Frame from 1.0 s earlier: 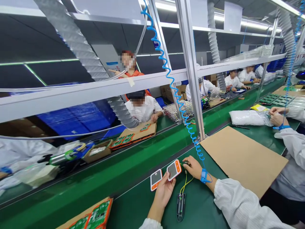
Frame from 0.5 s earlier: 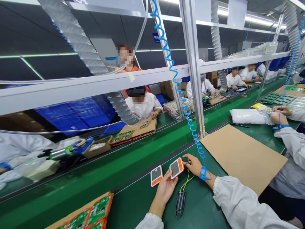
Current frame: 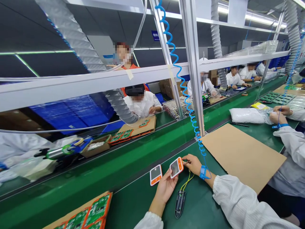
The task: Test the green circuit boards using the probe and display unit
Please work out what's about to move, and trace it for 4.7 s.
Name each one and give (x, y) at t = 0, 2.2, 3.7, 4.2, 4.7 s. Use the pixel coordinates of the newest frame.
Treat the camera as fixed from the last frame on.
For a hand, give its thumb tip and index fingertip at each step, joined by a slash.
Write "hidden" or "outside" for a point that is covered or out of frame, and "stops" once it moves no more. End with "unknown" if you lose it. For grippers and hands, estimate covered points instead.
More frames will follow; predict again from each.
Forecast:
orange and white display unit with green circuit board: (176, 167) hidden outside stops

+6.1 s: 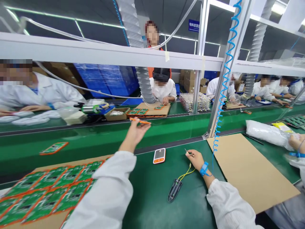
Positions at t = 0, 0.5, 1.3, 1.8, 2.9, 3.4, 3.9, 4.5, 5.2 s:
orange and white display unit with green circuit board: (140, 121) (178, 149) (185, 148) (185, 148) (186, 151) (184, 151) (183, 150) (190, 150) (193, 149)
orange and white display unit with green circuit board: (54, 148) (54, 148) (54, 148) (54, 148) (54, 148) (54, 148) (54, 148) (54, 148) (142, 135)
test probe with yellow wires and black battery holder: (182, 177) (183, 177) (183, 179) (183, 178) (184, 173) (184, 168) (183, 168) (184, 167) (186, 167)
left hand: (140, 119)/(143, 122) (178, 151)/(173, 148) (179, 151)/(179, 150) (180, 151)/(179, 149) (187, 160)/(178, 147) (185, 159)/(176, 146) (185, 159)/(175, 144) (184, 158)/(174, 141) (148, 138)/(135, 136)
right hand: (187, 154)/(186, 154) (186, 154)/(185, 154) (187, 155)/(186, 157) (190, 150)/(189, 147) (192, 149)/(189, 144) (195, 148)/(191, 144) (191, 149)/(187, 151) (192, 148)/(188, 153) (192, 147)/(188, 152)

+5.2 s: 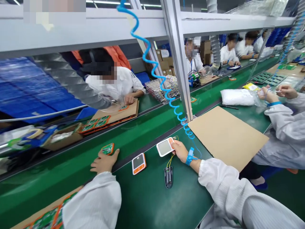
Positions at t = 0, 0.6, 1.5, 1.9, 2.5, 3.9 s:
orange and white display unit with green circuit board: (108, 149) (115, 144) (121, 171) stops
left hand: (120, 148)/(102, 152) (123, 144)/(110, 144) (129, 170)/(115, 169) (167, 151)/(160, 144) (163, 153)/(157, 146) (164, 154)/(160, 149)
right hand: (170, 140)/(168, 146) (171, 138)/(170, 145) (172, 139)/(170, 142) (172, 140)/(171, 144) (169, 148)/(167, 147) (173, 141)/(171, 141)

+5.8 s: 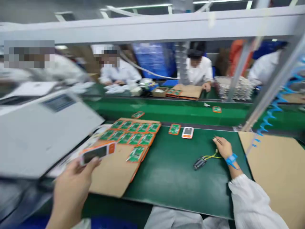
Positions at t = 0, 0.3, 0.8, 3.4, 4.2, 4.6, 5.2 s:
orange and white display unit with green circuit board: hidden (86, 167) (118, 156) hidden hidden hidden hidden
orange and white display unit with green circuit board: (138, 115) (138, 115) (138, 115) (200, 113) (211, 130) stops
right hand: (214, 139)/(213, 138) (214, 140)/(216, 138) (214, 139)/(216, 138) (212, 136)/(212, 136) (215, 138)/(214, 141) (215, 137)/(214, 139) (222, 136)/(219, 132)

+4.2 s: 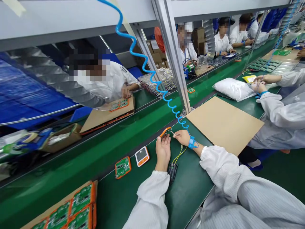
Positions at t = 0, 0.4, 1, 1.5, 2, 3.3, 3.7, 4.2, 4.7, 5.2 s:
test probe with yellow wires and black battery holder: (177, 158) (177, 158) (176, 157) (177, 157) (176, 157) (176, 146) stops
left hand: (159, 137)/(162, 135) (161, 136)/(163, 136) (162, 136)/(162, 136) (162, 137)/(163, 136) (164, 137)/(163, 135) (173, 139)/(160, 129) stops
right hand: (173, 136)/(175, 139) (172, 135)/(173, 137) (176, 130)/(172, 128) (177, 130)/(175, 130) (177, 130)/(175, 130) (174, 129)/(175, 134) stops

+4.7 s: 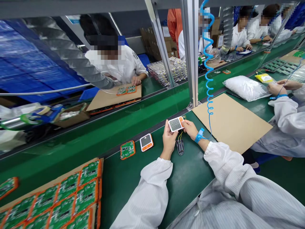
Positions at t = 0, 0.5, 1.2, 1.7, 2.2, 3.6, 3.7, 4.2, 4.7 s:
orange and white display unit with green circuit board: (176, 124) (177, 124) (176, 124) (177, 124) (178, 124) (160, 141) (153, 155) outside outside
test probe with yellow wires and black battery holder: (180, 137) (180, 137) (180, 138) (180, 138) (180, 138) (183, 145) stops
left hand: (179, 130)/(167, 119) (179, 130)/(167, 119) (178, 129)/(165, 120) (179, 129)/(168, 119) (180, 130)/(169, 119) (159, 146)/(155, 138) (147, 162)/(141, 153) outside outside

